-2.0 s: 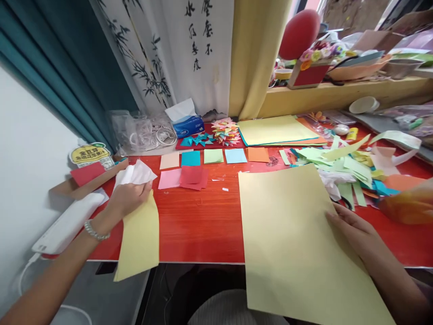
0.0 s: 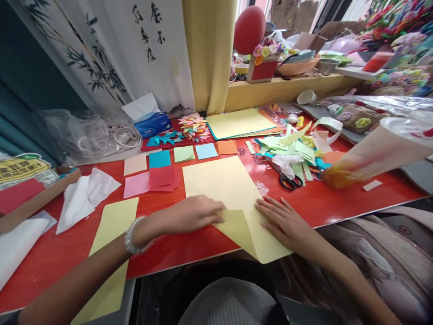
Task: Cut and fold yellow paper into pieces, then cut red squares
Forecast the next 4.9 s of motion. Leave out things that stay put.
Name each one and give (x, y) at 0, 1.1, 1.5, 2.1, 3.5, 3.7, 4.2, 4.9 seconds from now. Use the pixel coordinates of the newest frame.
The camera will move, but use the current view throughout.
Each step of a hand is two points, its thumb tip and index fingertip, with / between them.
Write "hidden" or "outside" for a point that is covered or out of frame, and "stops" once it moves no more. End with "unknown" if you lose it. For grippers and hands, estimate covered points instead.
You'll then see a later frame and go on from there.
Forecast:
large yellow paper sheet: (230, 200) (233, 180) stops
left hand: (223, 218)/(225, 219) (247, 206)/(253, 196) (246, 207)/(253, 198) stops
right hand: (264, 225)/(253, 206) (272, 237)/(262, 217) (266, 238)/(257, 219) (266, 237)/(257, 219) (279, 250)/(269, 230) (288, 255)/(278, 237) (290, 218)/(282, 198) (269, 236)/(260, 216)

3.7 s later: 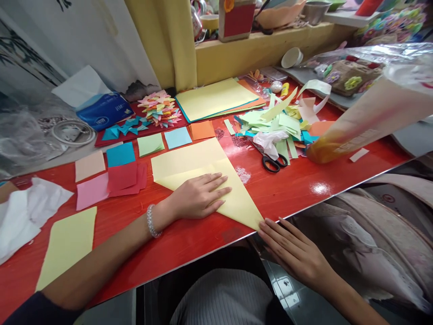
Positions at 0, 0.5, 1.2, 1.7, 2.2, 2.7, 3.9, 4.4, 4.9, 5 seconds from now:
left hand: (221, 202)/(232, 190) (221, 203)/(231, 190) (220, 203)/(231, 190) (220, 203)/(231, 189) (221, 203)/(231, 190) (221, 203)/(232, 190) (238, 214)/(232, 188) (186, 189)/(189, 169) (199, 224)/(199, 198) (179, 214)/(177, 189)
right hand: (271, 246)/(259, 232) (271, 209)/(260, 189) (250, 229)/(240, 209) (249, 234)/(240, 212) (248, 237)/(236, 216) (249, 235)/(237, 216) (238, 241)/(238, 215) (238, 241)/(239, 215) (243, 240)/(239, 216) (245, 237)/(239, 216)

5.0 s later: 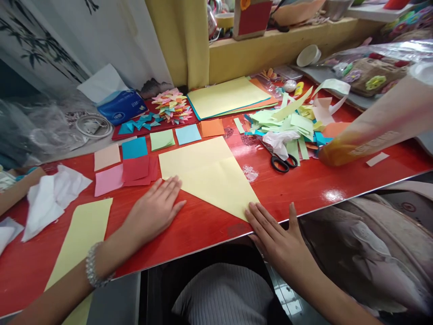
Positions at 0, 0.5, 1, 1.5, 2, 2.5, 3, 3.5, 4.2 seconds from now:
left hand: (186, 206)/(184, 183) (177, 204)/(176, 181) (177, 205)/(176, 182) (178, 206)/(187, 187) (222, 237)/(229, 212) (252, 249)/(260, 228) (264, 244)/(264, 226) (262, 241)/(272, 226) (285, 258)/(295, 245)
right hand: (248, 233)/(243, 212) (281, 239)/(265, 226) (318, 240)/(306, 235) (180, 173)/(165, 162) (187, 179)/(167, 163) (188, 178)/(167, 166) stops

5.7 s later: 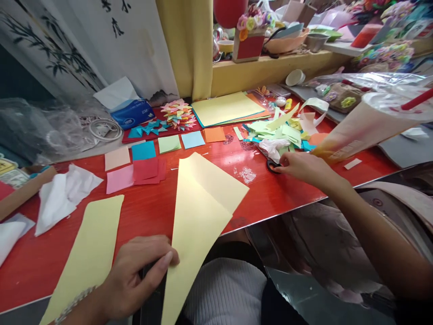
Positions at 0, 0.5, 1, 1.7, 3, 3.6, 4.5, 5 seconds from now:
large yellow paper sheet: (201, 207) (201, 199) (192, 170) (178, 131) (187, 120) stops
black-handled scissors: (273, 163) (275, 170) (258, 178) (224, 193) (217, 188) stops
left hand: (168, 250)/(173, 266) (164, 212)/(158, 208) (162, 183)/(163, 175) (143, 165)/(143, 155) (149, 170)/(146, 160) (149, 171)/(148, 160) stops
right hand: (274, 167)/(285, 168) (283, 178)/(285, 172) unknown

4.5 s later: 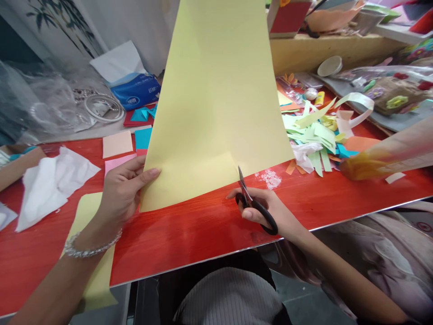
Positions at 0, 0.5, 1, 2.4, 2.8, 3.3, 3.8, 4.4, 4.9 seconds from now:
large yellow paper sheet: (214, 102) (214, 102) (214, 103) (221, 118) (222, 119) (228, 126) (229, 128) (214, 170) (217, 162)
left hand: (161, 168)/(159, 153) (161, 168)/(159, 153) (162, 168)/(159, 153) (167, 174)/(166, 159) (168, 173)/(167, 159) (174, 175)/(173, 160) (174, 178)/(174, 161) (184, 183)/(190, 168) (199, 178)/(201, 171)
right hand: (236, 213)/(232, 203) (234, 215)/(239, 211) (233, 213)/(236, 211) (232, 206)/(235, 208) (231, 206)/(238, 211) (232, 203)/(246, 213) (231, 201)/(246, 212) (232, 215)/(252, 219) (242, 215)/(260, 225)

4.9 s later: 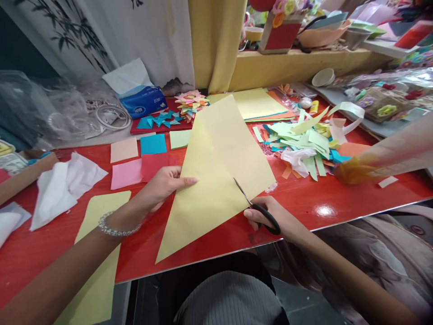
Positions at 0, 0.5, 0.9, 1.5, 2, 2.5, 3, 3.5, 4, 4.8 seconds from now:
large yellow paper sheet: (216, 167) (218, 164) (217, 163) (215, 163) (200, 142) (198, 145) (199, 139) (206, 146) (211, 152) (209, 161)
black-handled scissors: (252, 206) (251, 205) (251, 207) (248, 204) (296, 206) (303, 178) (251, 200) (246, 199) (242, 196) hidden
left hand: (199, 181)/(202, 175) (199, 180)/(200, 176) (198, 178)/(198, 174) (196, 180)/(196, 176) (181, 164)/(182, 158) (178, 165)/(178, 161) (178, 165)/(178, 161) (183, 169)/(184, 165) (188, 172)/(187, 172) (190, 175)/(192, 175)
right hand: (238, 215)/(256, 226) (239, 213)/(255, 226) (242, 214)/(256, 228) (236, 212)/(249, 223) (284, 218)/(258, 196) (272, 187)/(269, 172) (239, 209)/(246, 219) (236, 206)/(248, 219) (235, 195)/(245, 220) unknown

